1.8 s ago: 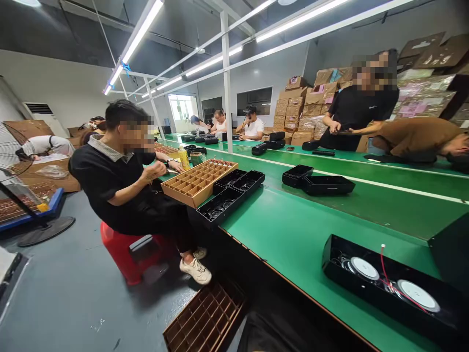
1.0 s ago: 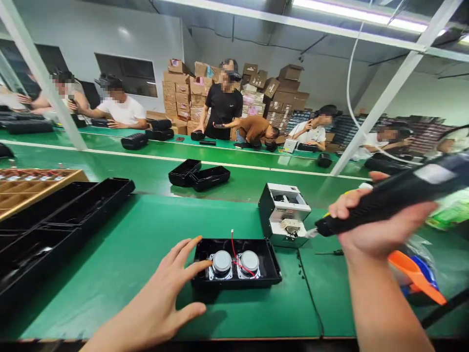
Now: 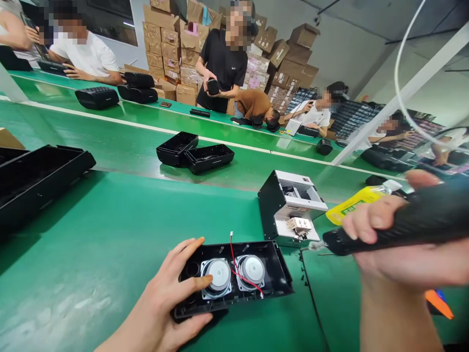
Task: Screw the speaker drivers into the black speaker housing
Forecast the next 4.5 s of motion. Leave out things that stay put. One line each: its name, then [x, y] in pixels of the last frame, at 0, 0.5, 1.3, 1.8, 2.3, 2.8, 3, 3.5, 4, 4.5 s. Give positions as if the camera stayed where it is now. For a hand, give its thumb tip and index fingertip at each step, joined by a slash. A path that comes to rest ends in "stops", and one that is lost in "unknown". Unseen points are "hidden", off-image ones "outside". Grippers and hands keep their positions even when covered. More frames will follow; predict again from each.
black electric screwdriver: [414, 220] [339, 215] [219, 208] [222, 204] [227, 194] [225, 195] [224, 194] [222, 195] [215, 204] [212, 201]
left hand: [199, 300]/[211, 285] [196, 320]/[212, 280] [218, 302]/[202, 256] [217, 296]/[197, 265] [215, 293]/[196, 266] [216, 294]/[195, 267] [215, 295]/[195, 268] [217, 294]/[195, 268] [216, 294]/[198, 260] [216, 294]/[199, 269]

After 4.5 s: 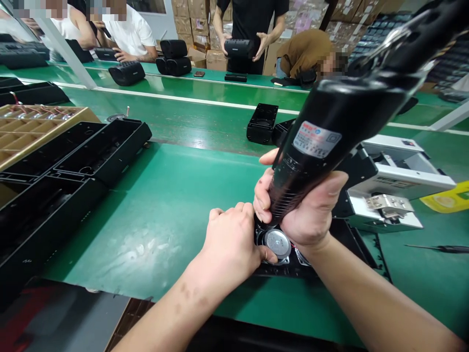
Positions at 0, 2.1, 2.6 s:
black electric screwdriver: [311, 147] hidden outside
left hand: [274, 259]/[255, 233] [332, 292]/[332, 257] [315, 275]/[330, 258]

